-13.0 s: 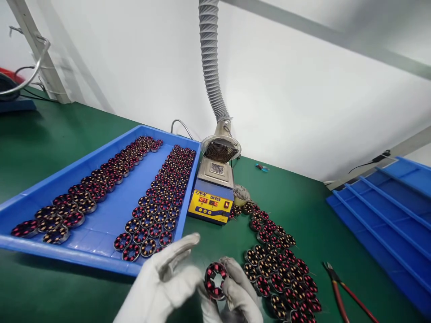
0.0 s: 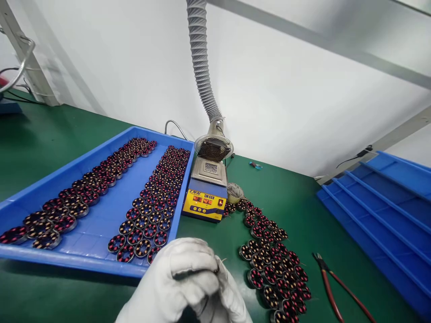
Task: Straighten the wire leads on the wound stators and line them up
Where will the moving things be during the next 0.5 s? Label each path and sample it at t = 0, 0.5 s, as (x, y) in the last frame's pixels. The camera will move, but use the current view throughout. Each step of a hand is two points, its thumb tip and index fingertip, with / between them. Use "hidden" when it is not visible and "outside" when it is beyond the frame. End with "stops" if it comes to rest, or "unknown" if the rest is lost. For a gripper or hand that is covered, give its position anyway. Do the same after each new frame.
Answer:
left hand: (210, 279)/(219, 273) (193, 240)/(190, 234)

